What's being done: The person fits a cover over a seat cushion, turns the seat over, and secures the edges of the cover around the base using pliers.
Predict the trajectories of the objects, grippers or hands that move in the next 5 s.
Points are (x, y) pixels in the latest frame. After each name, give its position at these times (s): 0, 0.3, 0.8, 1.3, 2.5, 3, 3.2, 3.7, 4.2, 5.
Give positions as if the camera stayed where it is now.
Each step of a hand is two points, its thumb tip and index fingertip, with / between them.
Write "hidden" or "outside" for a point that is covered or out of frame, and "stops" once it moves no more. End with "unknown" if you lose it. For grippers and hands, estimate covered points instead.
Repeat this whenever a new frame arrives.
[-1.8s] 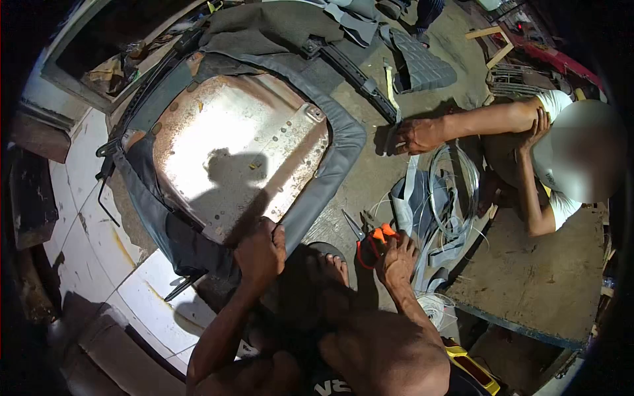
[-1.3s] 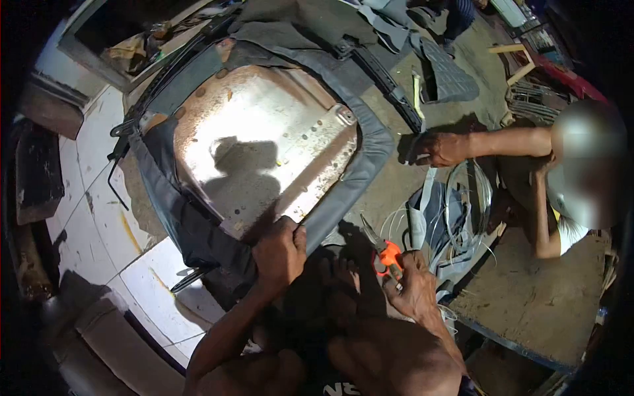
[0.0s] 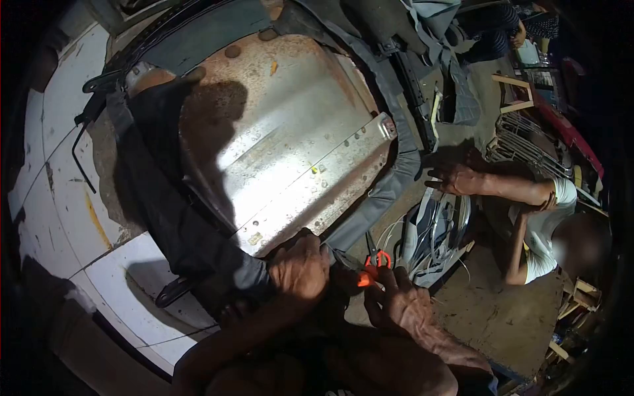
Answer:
orange-handled pliers: (361, 274) (362, 271) (357, 269) (366, 263) (368, 278) (361, 274) (368, 281) (359, 286) stops
thin metal wire: hidden hidden hidden hidden (335, 295) (327, 291) (329, 299) (321, 294) (311, 286) (326, 309)
left hand: (324, 249)/(314, 249) (325, 250)/(316, 250) (325, 248)/(317, 250) (324, 250)/(314, 250) (322, 254)/(316, 249) (325, 255)/(319, 250) (324, 253)/(316, 248) (320, 267)/(321, 251) stops
right hand: (374, 290)/(375, 269) (363, 294)/(375, 267) (373, 289)/(371, 272) (383, 276)/(379, 260) (379, 287)/(368, 290) (373, 284)/(368, 295) (381, 291)/(369, 291) (369, 301)/(361, 304) stops

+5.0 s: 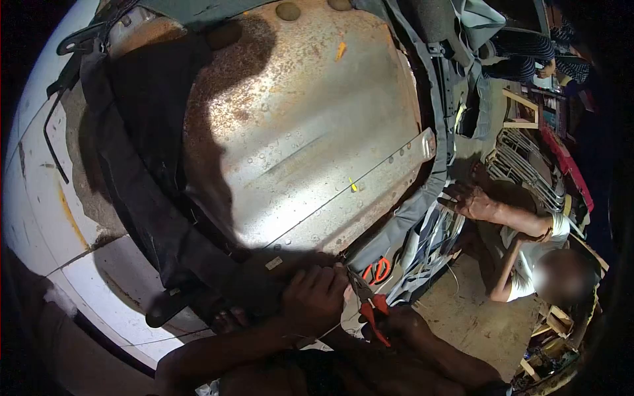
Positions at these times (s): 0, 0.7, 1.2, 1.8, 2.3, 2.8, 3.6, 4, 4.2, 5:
thin metal wire: (335, 326) (343, 332) (337, 327) (344, 335) (338, 316) (329, 303) (352, 340) (353, 341) (348, 340) (330, 332)
left hand: (335, 286)/(338, 271) (343, 285)/(338, 270) (344, 284)/(342, 268) (343, 292)/(353, 272) (342, 287)/(349, 270) stops
right hand: (377, 323)/(367, 324) (381, 320)/(369, 317) (384, 319)/(373, 319) (389, 323)/(376, 322) (391, 327)/(374, 325) (381, 343)/(374, 338) (392, 316)/(382, 326) (385, 323)/(379, 322) (382, 324)/(371, 318) (389, 330)/(371, 331)

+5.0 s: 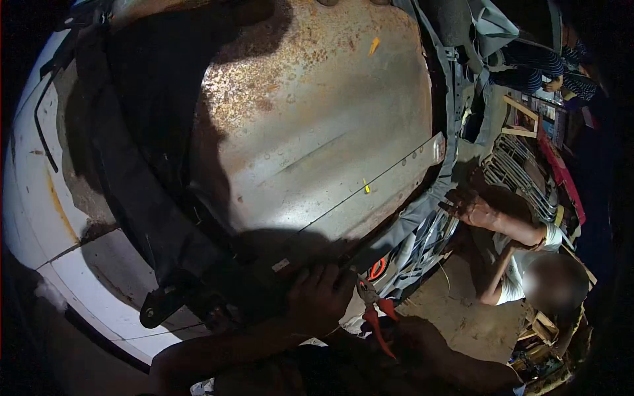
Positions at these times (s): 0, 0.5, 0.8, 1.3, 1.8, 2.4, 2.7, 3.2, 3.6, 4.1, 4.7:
orange-handled pliers: (374, 307) (377, 303) (375, 303) (386, 309) (387, 311) (383, 307) (383, 307) (377, 300) (412, 298) (377, 272) (368, 260)
car seat with grey cover: (300, 131) (299, 134) (301, 131) (298, 129) (299, 129) (298, 128) (298, 127) (300, 128) (299, 128) (305, 131) (319, 141)
thin metal wire: (331, 332) (350, 338) (348, 337) hidden hidden hidden hidden hidden hidden hidden hidden
left hand: (344, 289)/(349, 271) (346, 288)/(352, 271) (346, 289)/(350, 272) (346, 286)/(348, 271) (347, 287)/(349, 270) (347, 288)/(349, 271) (348, 287)/(349, 268) (350, 290)/(351, 267) (350, 287)/(351, 274) (351, 287)/(349, 270) (360, 287)/(353, 272)
right hand: (391, 332)/(372, 331) (388, 323)/(375, 320) (394, 315)/(377, 318) (401, 329)/(388, 325) (396, 337)/(390, 332) (392, 328)/(384, 325) (392, 325)/(386, 326) (384, 315)/(378, 327) (405, 314)/(412, 297) (392, 292)/(394, 280) (378, 287)/(379, 272)

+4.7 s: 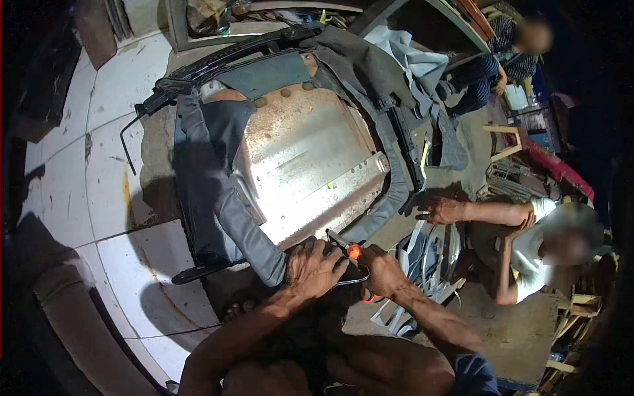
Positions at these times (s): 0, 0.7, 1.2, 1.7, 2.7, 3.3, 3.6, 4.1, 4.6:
orange-handled pliers: (350, 249) (351, 258) (355, 268) (376, 240) (355, 253) (349, 252) (346, 256) (362, 246) (350, 239)
car seat with grey cover: (297, 163) (311, 165) (315, 165) (312, 175) (292, 166) stops
left hand: (343, 264)/(336, 252) (330, 214)/(332, 218) (331, 219)/(338, 209) (331, 268)/(328, 251) (323, 274)/(321, 260) (327, 276)/(324, 255) (327, 276)/(324, 254) (328, 273)/(322, 256) (324, 269)/(324, 248)
right hand: (364, 273)/(361, 259) (356, 281)/(361, 263) (364, 289)/(369, 277) (394, 253)/(386, 237) (373, 273)/(368, 261) (367, 273)/(365, 265) (357, 270)/(357, 261) (376, 264)/(390, 262) (377, 263)/(367, 242)

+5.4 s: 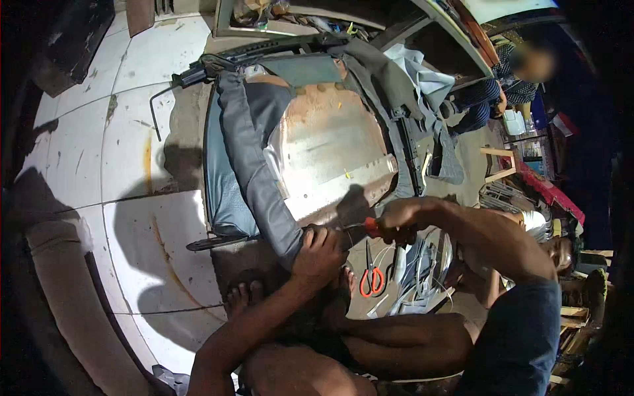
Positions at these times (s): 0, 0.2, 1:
right hand: (381, 238)/(383, 240) (396, 234)/(397, 234) (375, 225)/(373, 217)

